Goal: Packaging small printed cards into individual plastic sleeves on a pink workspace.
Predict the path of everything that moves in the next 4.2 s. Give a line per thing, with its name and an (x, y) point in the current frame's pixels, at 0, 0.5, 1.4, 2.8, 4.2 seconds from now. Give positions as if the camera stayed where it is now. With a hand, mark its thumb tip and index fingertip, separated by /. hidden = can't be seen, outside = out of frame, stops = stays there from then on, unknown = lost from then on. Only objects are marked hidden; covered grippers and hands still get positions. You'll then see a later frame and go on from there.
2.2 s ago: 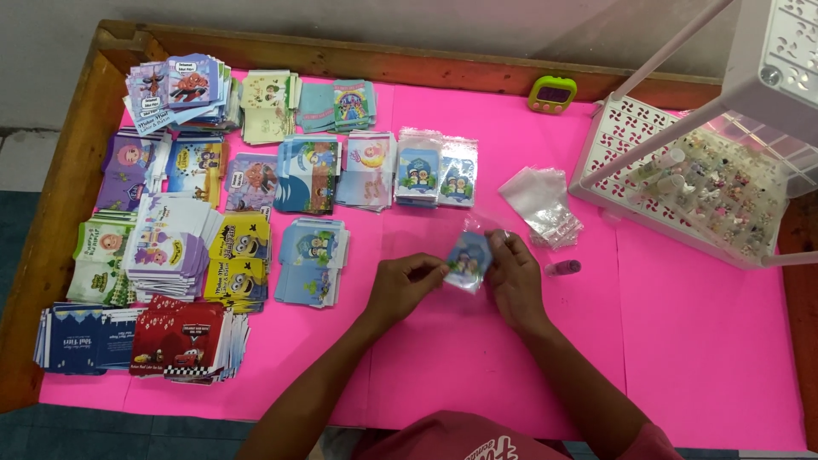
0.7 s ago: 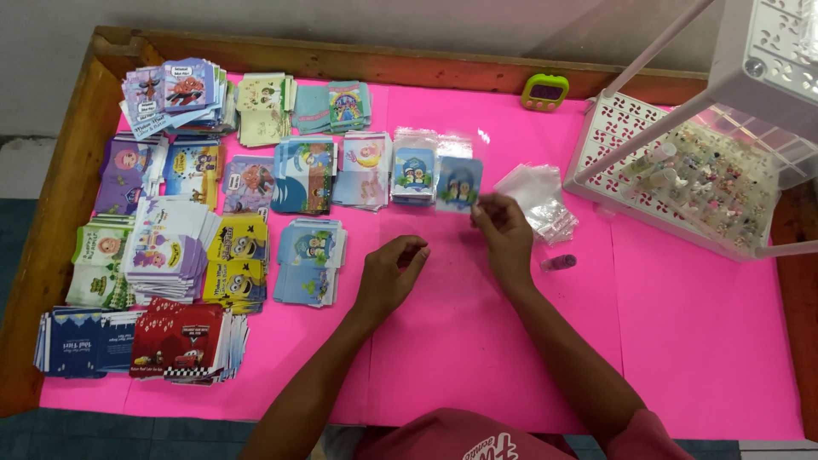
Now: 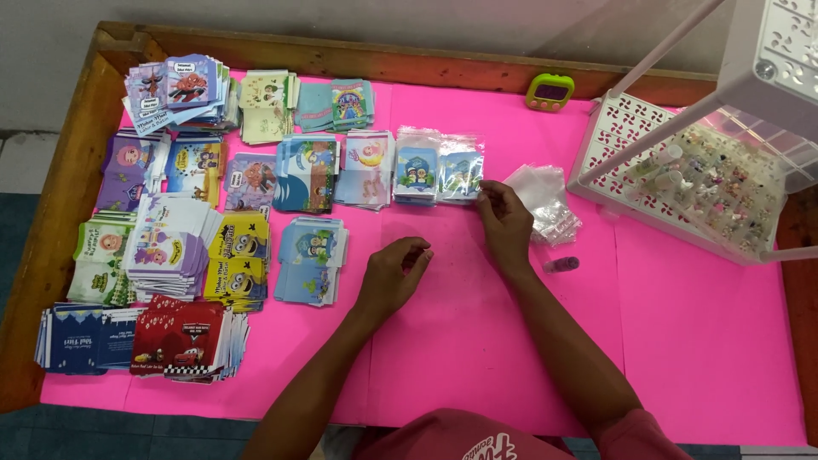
blue printed card with white back: (307, 261) (307, 261) (307, 261) (307, 261) (318, 245)
left hand: (428, 251)/(428, 245) (429, 253)/(429, 247) (428, 253)/(429, 247) (429, 253)/(429, 248) (343, 241)/(330, 248)
right hand: (481, 197)/(482, 184) (467, 207)/(472, 189) (471, 199)/(468, 192) (465, 209)/(472, 195) (452, 264)/(458, 247)

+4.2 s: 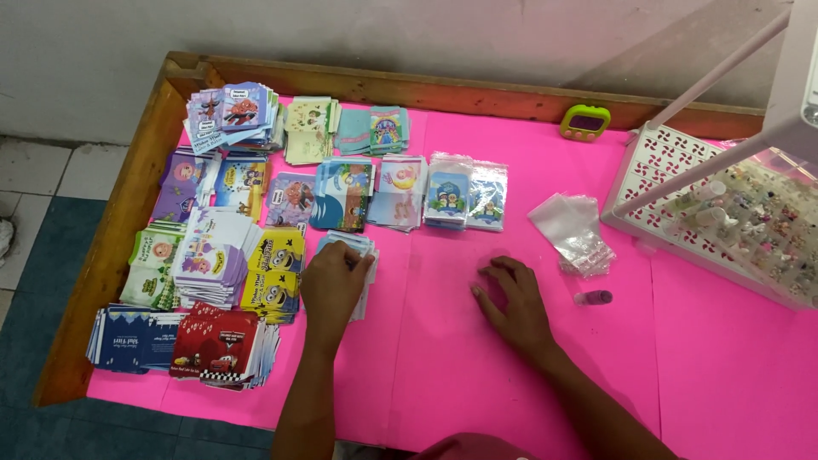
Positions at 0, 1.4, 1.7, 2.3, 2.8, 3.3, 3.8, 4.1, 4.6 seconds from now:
blue printed card with white back: (345, 262) (463, 306) (462, 293) stops
purple glue stick: (593, 298) (593, 298) (593, 298) (586, 298) (507, 329) (508, 321) (494, 290) (485, 282) (501, 335)
left hand: (370, 259)/(357, 266) (453, 278)/(447, 281) (459, 280)/(453, 263) (467, 305)/(476, 289) (463, 304)/(470, 296) (462, 306)/(467, 301) (463, 307)/(467, 302) (462, 306)/(468, 302) (460, 304)/(456, 288)
right hand: (475, 288)/(482, 272) (487, 282)/(482, 284) (489, 282)/(488, 281) (566, 306)/(594, 298) (491, 330)/(494, 316) (493, 323)/(493, 309) (484, 293)/(488, 281) (477, 284)/(478, 271) (490, 339)/(487, 324)

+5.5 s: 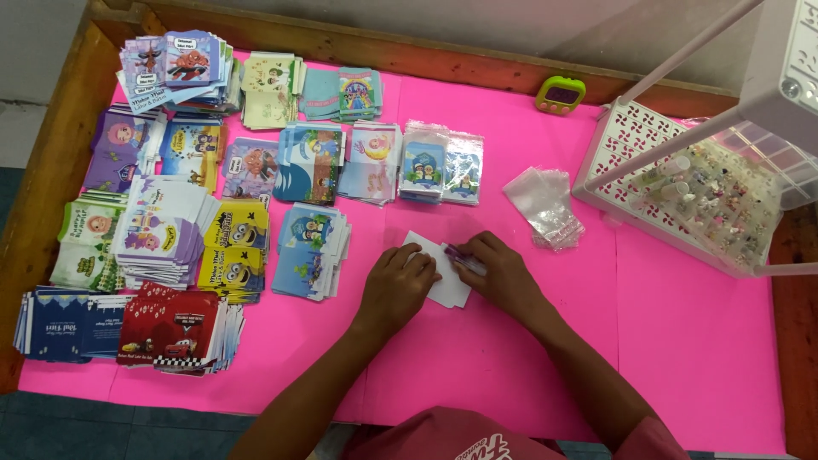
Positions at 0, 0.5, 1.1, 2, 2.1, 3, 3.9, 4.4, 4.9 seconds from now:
purple glue stick: (465, 261) (478, 265) (491, 277) (470, 263) (471, 264) (491, 292) (464, 260) (480, 298) (476, 311)
right hand: (455, 265)/(458, 251) (466, 270)/(472, 256) (480, 282)/(486, 269) (461, 268)/(467, 254) (461, 268)/(467, 255) (483, 298)/(486, 284) (455, 265)/(458, 252) (469, 308)/(470, 291) (467, 319)/(466, 305)

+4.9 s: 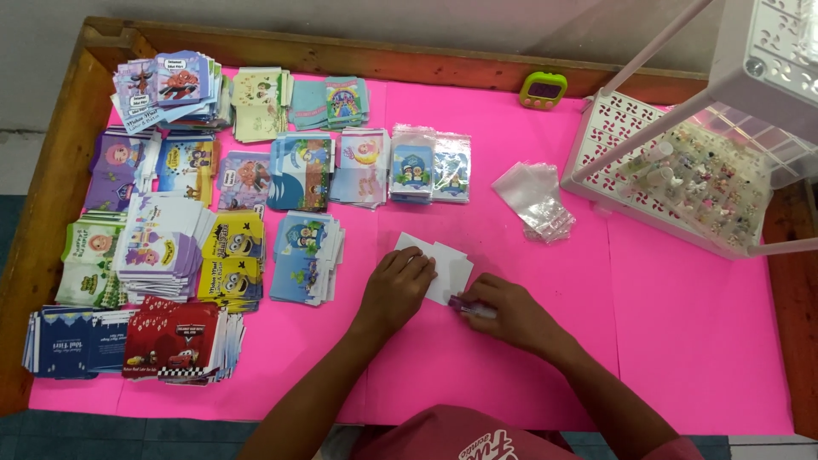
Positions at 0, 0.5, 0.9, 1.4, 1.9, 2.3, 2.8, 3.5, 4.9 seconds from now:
purple glue stick: (472, 307) (453, 252) (451, 251) (475, 308) (479, 289) (453, 255) (454, 257) (484, 284) (474, 275)
left hand: (432, 269)/(431, 266) (431, 270)/(430, 267) (431, 271)/(430, 267) (432, 273)/(431, 266) (432, 273)/(431, 266) (431, 270)/(432, 264) (431, 272)/(433, 267) (432, 271)/(433, 266) (432, 273)/(430, 249)
right hand: (463, 315)/(461, 301) (443, 258)/(445, 244) (441, 258)/(442, 243) (468, 317)/(466, 300) (469, 294)/(467, 279) (444, 260)/(445, 245) (446, 261)/(448, 247) (471, 290)/(478, 277) (463, 282)/(468, 268)

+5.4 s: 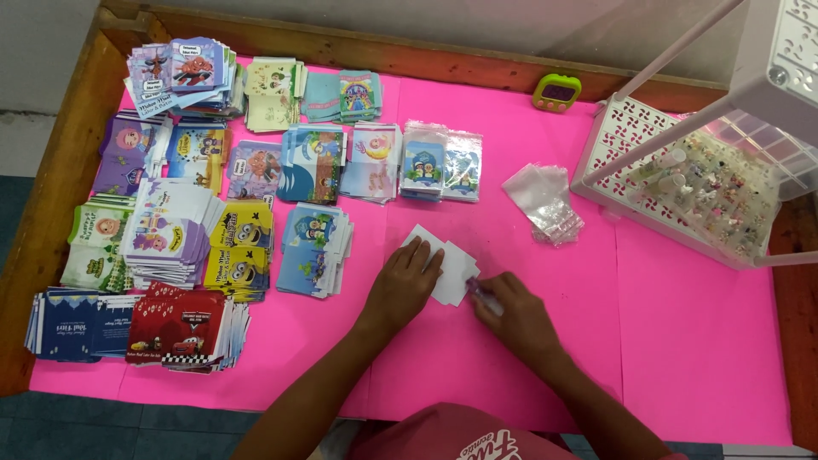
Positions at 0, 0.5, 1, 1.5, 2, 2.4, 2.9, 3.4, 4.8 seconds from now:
blue printed card with white back: (436, 264) (434, 265) (435, 264) (437, 263) (438, 264) (435, 265) (435, 265) (438, 265) (452, 270)
purple glue stick: (484, 295) (468, 258) (466, 254) (474, 309) (475, 309) (462, 253) (466, 257) (478, 309) (587, 251)
left hand: (439, 270)/(442, 253) (439, 270)/(441, 258) (440, 269)/(441, 263) (438, 270)/(442, 261) (440, 270)/(442, 262) (438, 269)/(442, 261) (438, 269)/(442, 261) (439, 270)/(442, 261) (439, 279)/(458, 263)
right hand: (471, 302)/(477, 288) (459, 260)/(462, 249) (455, 256)/(458, 244) (459, 309)/(462, 298) (463, 315)/(464, 301) (452, 256)/(455, 244) (455, 259)/(460, 247) (468, 313)/(469, 300) (572, 255)/(595, 243)

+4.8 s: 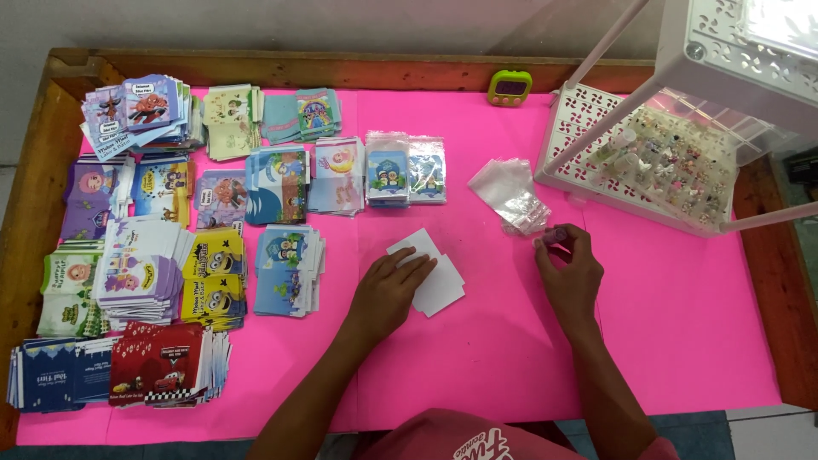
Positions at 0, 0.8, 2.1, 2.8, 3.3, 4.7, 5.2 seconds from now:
left hand: (414, 283)/(431, 265) (419, 305)/(428, 272) (410, 309)/(428, 268) (402, 309)/(428, 266) (410, 308)/(428, 267) (412, 309)/(429, 269) (417, 283)/(419, 270)
right hand: (538, 244)/(558, 229) (443, 303)/(450, 313) (453, 292)/(466, 304) (444, 299)/(456, 311) (426, 303)/(440, 319) (453, 294)/(467, 306) (450, 270)/(449, 238)

